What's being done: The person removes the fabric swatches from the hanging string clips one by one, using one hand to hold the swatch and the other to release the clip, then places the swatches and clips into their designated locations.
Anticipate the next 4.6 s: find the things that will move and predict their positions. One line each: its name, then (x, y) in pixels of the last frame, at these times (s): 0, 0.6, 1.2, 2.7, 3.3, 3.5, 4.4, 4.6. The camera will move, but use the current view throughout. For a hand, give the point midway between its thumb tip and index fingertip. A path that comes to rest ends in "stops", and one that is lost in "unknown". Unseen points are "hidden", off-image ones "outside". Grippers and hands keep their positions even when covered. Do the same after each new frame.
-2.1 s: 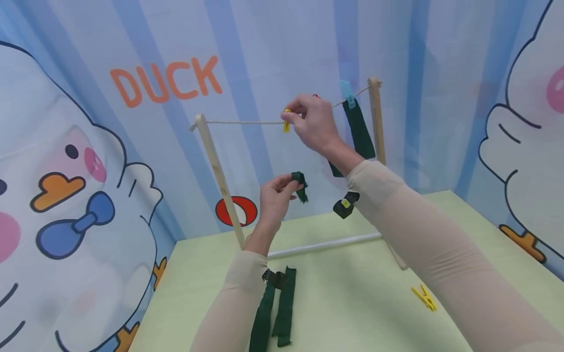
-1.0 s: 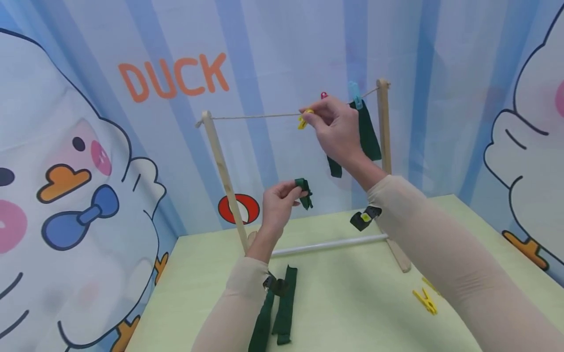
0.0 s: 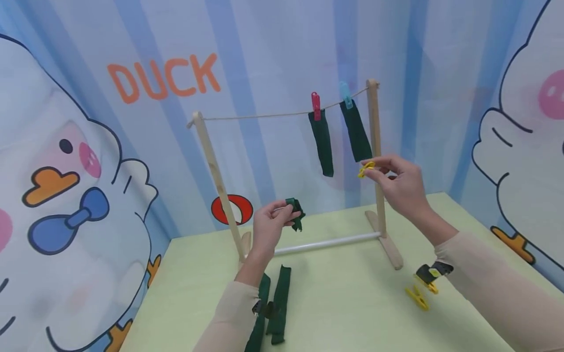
yellow clothespin: (366, 169) (401, 203) (435, 253) (445, 271) stops
frayed green fabric strip: (295, 212) (297, 235) (303, 258) (299, 293) (300, 297) (298, 297) stops
left hand: (291, 202) (293, 224) (296, 246) (297, 283) (294, 288) (291, 284) (287, 275) (288, 272)
right hand: (359, 169) (390, 199) (418, 241) (431, 260) stops

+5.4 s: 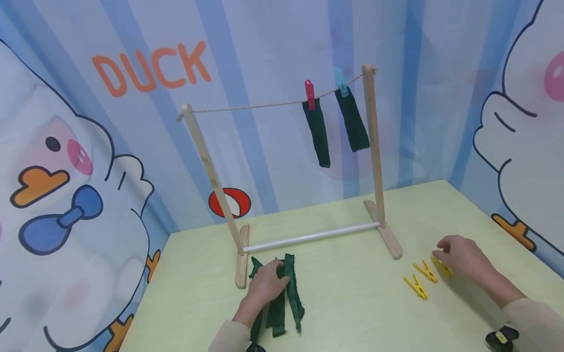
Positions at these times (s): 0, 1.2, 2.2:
left hand: (286, 263) (300, 200) unknown
right hand: (425, 245) (383, 183) unknown

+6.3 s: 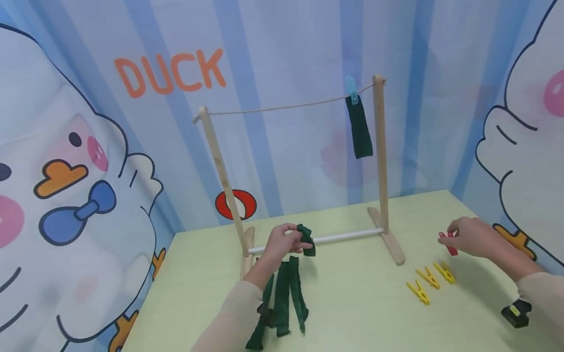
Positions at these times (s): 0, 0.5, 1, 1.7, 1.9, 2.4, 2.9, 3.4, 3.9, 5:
red clothespin: (449, 243) (465, 268) (468, 276) (469, 277) (469, 278) (469, 278) (469, 278) (469, 278) (469, 277) (466, 274)
green fabric strip: (307, 240) (314, 252) (314, 256) (314, 266) (313, 270) (314, 279) (316, 286) stops
left hand: (300, 228) (306, 238) (305, 240) (306, 252) (305, 259) (307, 270) (303, 275) (303, 273) (302, 270) (312, 232)
right hand: (430, 237) (446, 261) (446, 264) (446, 266) (446, 266) (446, 266) (446, 266) (446, 265) (447, 263) (418, 227)

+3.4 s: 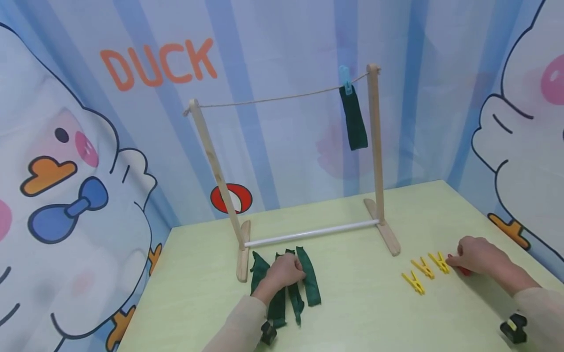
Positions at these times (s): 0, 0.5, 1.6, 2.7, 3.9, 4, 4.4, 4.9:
left hand: (299, 267) (298, 264) (307, 226) (323, 190) (334, 161) (336, 159) (340, 145) unknown
right hand: (440, 256) (441, 254) (413, 219) (381, 181) (362, 129) (361, 123) (357, 98) unknown

